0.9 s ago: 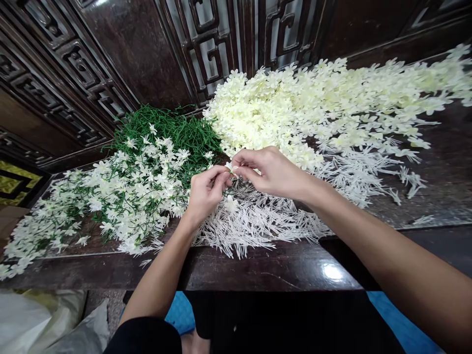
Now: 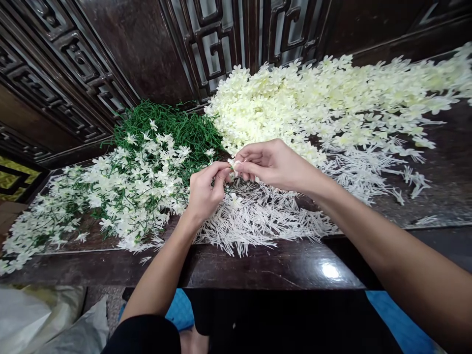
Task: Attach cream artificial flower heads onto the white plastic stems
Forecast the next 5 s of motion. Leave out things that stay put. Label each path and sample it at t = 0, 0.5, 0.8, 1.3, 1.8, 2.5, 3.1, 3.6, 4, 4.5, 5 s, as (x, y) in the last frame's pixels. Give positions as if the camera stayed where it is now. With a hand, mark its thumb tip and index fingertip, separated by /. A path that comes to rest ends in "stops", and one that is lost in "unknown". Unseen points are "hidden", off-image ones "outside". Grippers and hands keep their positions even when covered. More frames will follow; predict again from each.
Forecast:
green plastic sprig: hidden hidden hidden hidden hidden hidden hidden hidden (230, 109) (226, 159) (223, 164)
left hand: (229, 170)/(237, 173) (229, 171)/(235, 176) (228, 172)/(235, 177) (226, 171)/(235, 176) (227, 170)/(236, 168) (227, 163)/(231, 169) (183, 150)/(169, 134) (221, 174)/(216, 166) (208, 171)/(201, 166) (214, 157)/(213, 145) (212, 163)/(206, 152)
right hand: (232, 170)/(235, 175) (234, 170)/(233, 176) (235, 170)/(234, 176) (234, 172)/(233, 177) (232, 169)/(233, 169) (239, 148)/(240, 147) (240, 152)/(239, 152) (217, 158)/(211, 158) (226, 102)/(221, 101) (242, 154)/(229, 158) (248, 168)/(246, 166)

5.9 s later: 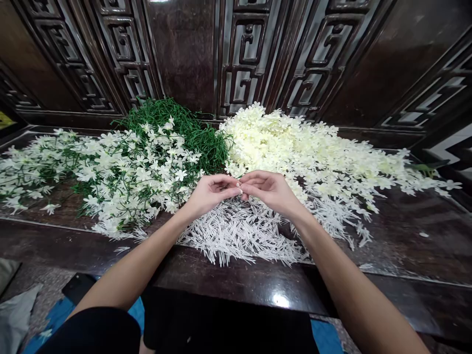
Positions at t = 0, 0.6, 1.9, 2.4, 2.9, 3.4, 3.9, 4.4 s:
left hand: (242, 192)/(242, 186) (235, 182)/(227, 177) (240, 191)/(237, 182) (237, 186)/(237, 181) (238, 187)/(238, 181) (238, 188)/(238, 182) (240, 191)/(242, 187) (239, 191)/(242, 188)
right hand: (239, 190)/(238, 184) (229, 231)/(235, 225) (249, 184)/(242, 183) (246, 187)/(237, 184) (243, 190)/(233, 183) (243, 188)/(237, 189) (244, 194)/(241, 197) (242, 193)/(241, 196)

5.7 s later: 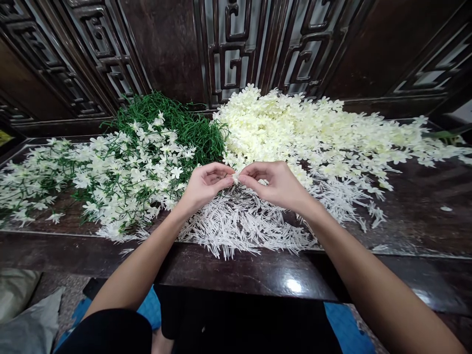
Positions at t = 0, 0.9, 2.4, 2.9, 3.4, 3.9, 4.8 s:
left hand: (237, 182)/(236, 174) (238, 180)/(237, 174) (234, 179)/(237, 183) (233, 178)/(235, 184) (233, 180)/(236, 184) (232, 181)/(237, 186) (227, 171)/(227, 163)
right hand: (238, 181)/(234, 182) (239, 180)/(243, 181) (243, 181)/(239, 185) (241, 182)/(238, 186) (242, 182)/(235, 188) (243, 185)/(233, 187) (248, 185)/(242, 185)

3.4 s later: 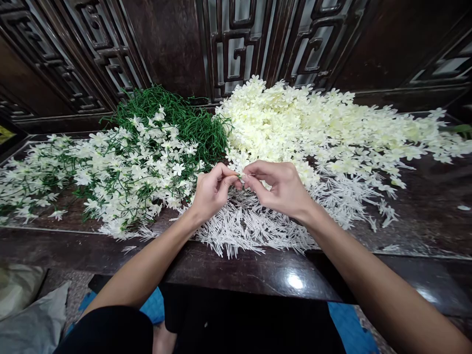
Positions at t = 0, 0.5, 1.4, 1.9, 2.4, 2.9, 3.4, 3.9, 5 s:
left hand: (237, 177)/(240, 182) (236, 178)/(241, 184) (230, 168)/(231, 160) (240, 178)/(244, 172) (241, 177)/(244, 171) (235, 172)/(236, 171) (239, 176)/(238, 172) stops
right hand: (247, 179)/(239, 185) (248, 182)/(237, 185) (252, 182)/(246, 182) (249, 176)/(249, 179) (244, 176)/(240, 175) (250, 195)/(251, 198) (245, 180)/(241, 182) (245, 179)/(238, 182) (246, 177)/(240, 175)

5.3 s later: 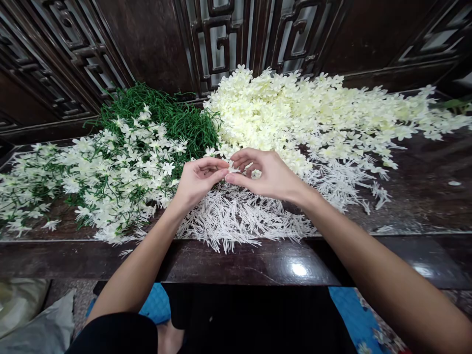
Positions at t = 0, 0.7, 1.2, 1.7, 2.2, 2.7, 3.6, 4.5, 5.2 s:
left hand: (230, 173)/(230, 168) (227, 165)/(225, 165) (233, 174)/(226, 166) (228, 172)/(227, 170) (229, 172)/(234, 173) (227, 174)/(231, 177) (225, 174)/(228, 180) (223, 173)/(227, 182) (221, 168)/(225, 160)
right hand: (227, 179)/(226, 165) (237, 163)/(241, 167) (233, 169)/(236, 170) (237, 164)/(240, 166) (235, 167)/(237, 173) (234, 171)/(235, 177) (234, 173)/(235, 180) (232, 174)/(232, 181) (233, 164)/(233, 166)

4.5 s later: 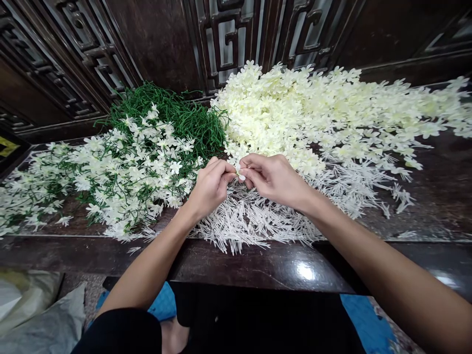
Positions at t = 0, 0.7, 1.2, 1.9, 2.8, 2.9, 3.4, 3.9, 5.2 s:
green plastic sprig: (237, 175) (233, 167) (152, 134) hidden hidden hidden hidden hidden hidden
cream flower head: (240, 172) (236, 160) hidden hidden hidden hidden hidden hidden hidden
green plastic sprig: hidden hidden hidden (257, 85) (242, 159) (242, 158) (234, 156) (239, 170) (246, 161)
left hand: (231, 172)/(235, 181) (230, 167)/(233, 158) (165, 142)/(145, 117) (212, 169)/(215, 154) (230, 169)/(233, 160) (229, 168)/(231, 161) (229, 168)/(229, 158) (236, 170)/(231, 165) (233, 163)/(216, 140)
right hand: (241, 173)/(241, 180) (243, 163)/(242, 165) (230, 159)/(224, 157) (273, 83)/(264, 74) (254, 160)/(243, 152) (261, 152)/(252, 147) (259, 155)/(255, 143) (249, 173)/(239, 173) (249, 162)/(251, 165)

